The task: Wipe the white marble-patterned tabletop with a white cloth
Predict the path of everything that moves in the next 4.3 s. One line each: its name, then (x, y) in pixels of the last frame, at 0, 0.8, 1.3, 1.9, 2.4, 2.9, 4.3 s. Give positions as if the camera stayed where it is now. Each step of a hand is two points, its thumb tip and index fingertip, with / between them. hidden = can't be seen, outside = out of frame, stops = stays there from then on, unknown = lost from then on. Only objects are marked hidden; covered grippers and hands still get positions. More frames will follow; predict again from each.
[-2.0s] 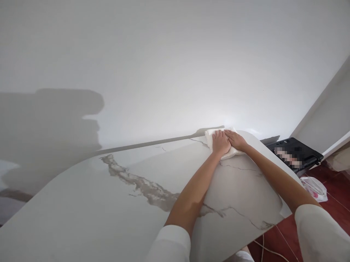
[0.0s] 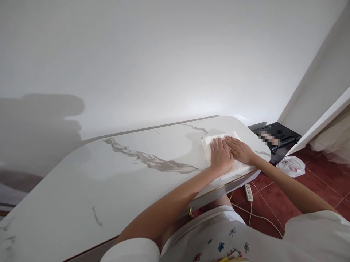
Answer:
folded white cloth: (226, 156) (240, 156) (227, 139) (216, 126) (219, 122) (224, 128) (242, 142)
left hand: (229, 151)/(223, 140) (243, 152)/(236, 140) (231, 135)/(226, 127) (220, 121)/(216, 116) (222, 118)/(217, 113) (228, 124)/(223, 118) (246, 139)/(238, 130)
right hand: (230, 149)/(222, 140) (242, 149)/(235, 140) (232, 134)/(225, 128) (221, 121)/(215, 117) (222, 118)/(216, 114) (228, 123)/(223, 119) (243, 137)/(236, 131)

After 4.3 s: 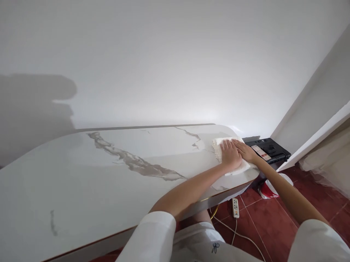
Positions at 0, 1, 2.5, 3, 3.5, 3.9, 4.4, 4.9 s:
folded white cloth: (234, 155) (216, 133) (242, 166) (163, 201) outside (4, 198) (58, 156) (68, 146)
left hand: (238, 152)/(231, 142) (220, 129)/(216, 123) (246, 165)/(240, 152) (163, 197)/(172, 174) outside/(20, 195) outside/(28, 169) (49, 149)/(68, 139) (66, 139)/(80, 132)
right hand: (236, 150)/(229, 143) (219, 128)/(215, 124) (245, 162)/(239, 153) (165, 190)/(169, 171) outside/(15, 189) outside/(27, 165) (49, 148)/(67, 136) (67, 138)/(81, 129)

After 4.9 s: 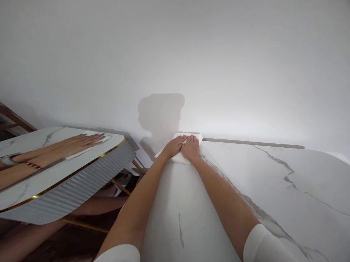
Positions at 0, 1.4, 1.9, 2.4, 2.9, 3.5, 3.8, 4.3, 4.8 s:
folded white cloth: (183, 148) (169, 205) (181, 217) (198, 168) (201, 150) (206, 148) (210, 147) (206, 161) (193, 201)
left hand: (183, 143)/(188, 137) (169, 198)/(181, 180) (178, 209)/(190, 188) (196, 163)/(204, 154) (198, 146)/(205, 140) (204, 144)/(210, 138) (209, 145)/(213, 139) (205, 158)/(212, 150) (190, 196)/(200, 179)
right hand: (185, 143)/(190, 136) (170, 200)/(181, 179) (180, 214)/(190, 187) (198, 167)/(204, 154) (201, 147)/(206, 139) (207, 144)/(210, 137) (211, 145)/(215, 137) (208, 159)/(212, 148) (192, 199)/(200, 178)

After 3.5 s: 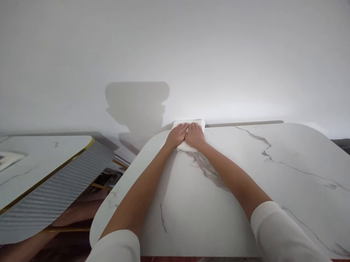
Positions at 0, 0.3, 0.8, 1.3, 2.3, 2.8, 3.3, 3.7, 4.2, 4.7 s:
folded white cloth: (188, 135) (191, 134) (187, 149) (174, 190) (187, 165) (188, 140) (196, 136) (204, 141) (191, 177) (191, 208)
left hand: (184, 132)/(191, 125) (190, 132)/(195, 125) (185, 146)/(192, 137) (169, 186)/(179, 168) (183, 161)/(190, 148) (185, 137)/(190, 129) (193, 133)/(197, 125) (200, 138)/(204, 130) (187, 174)/(195, 159) (186, 201)/(194, 179)
right hand: (187, 132)/(190, 124) (192, 132)/(195, 123) (187, 147)/(192, 135) (171, 189)/(179, 167) (187, 163)/(190, 149) (188, 138)/(190, 128) (196, 133)/(198, 124) (203, 139)/(206, 130) (190, 175)/(194, 158) (193, 205)/(194, 181)

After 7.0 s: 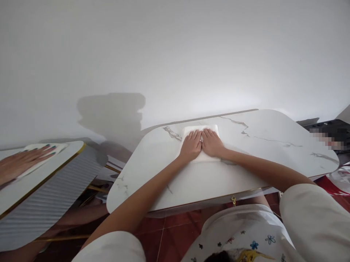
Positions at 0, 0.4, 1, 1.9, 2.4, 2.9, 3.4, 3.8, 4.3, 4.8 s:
folded white cloth: (201, 143) (200, 169) (221, 172) (206, 123) (214, 121) (217, 123) (219, 137) (223, 167) (240, 173) (226, 138)
left hand: (199, 141)/(201, 132) (198, 165)/(200, 151) (218, 167)/(219, 151) (205, 119)/(206, 115) (214, 118)/(214, 114) unknown
right hand: (203, 141)/(202, 132) (202, 165)/(201, 151) (222, 169)/(218, 153) (208, 120)/(206, 115) (216, 118)/(214, 114) (219, 121)/(217, 115) (221, 135)/(219, 127) (225, 164)/(220, 149) (242, 171)/(233, 153) (229, 135)/(226, 127)

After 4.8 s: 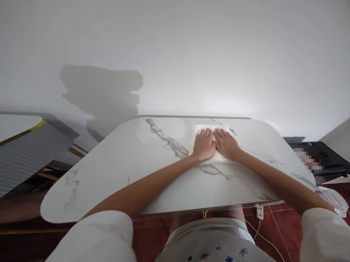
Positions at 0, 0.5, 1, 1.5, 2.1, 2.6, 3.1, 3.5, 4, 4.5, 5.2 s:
folded white cloth: (212, 143) (209, 124) (217, 124) (217, 131) (213, 161) (220, 176) (224, 139) (218, 126) (224, 124) (228, 129) (229, 166)
left hand: (213, 141)/(213, 131) (209, 119)/(212, 117) (218, 120)/(218, 117) (219, 128)/(219, 121) (215, 159)/(215, 146) (221, 173)/(222, 156) (227, 138)/(226, 129) (222, 123)/(220, 117) (228, 121)/(225, 116) (232, 128)/(230, 120) (232, 166)/(231, 150)
right hand: (215, 141)/(214, 132) (212, 119)/(211, 116) (220, 120)/(219, 115) (222, 128)/(220, 121) (219, 159)/(218, 146) (227, 172)/(223, 156) (229, 137)/(226, 129) (224, 122)/(220, 117) (229, 121)/(226, 116) (234, 127)/(231, 120) (236, 165)/(233, 150)

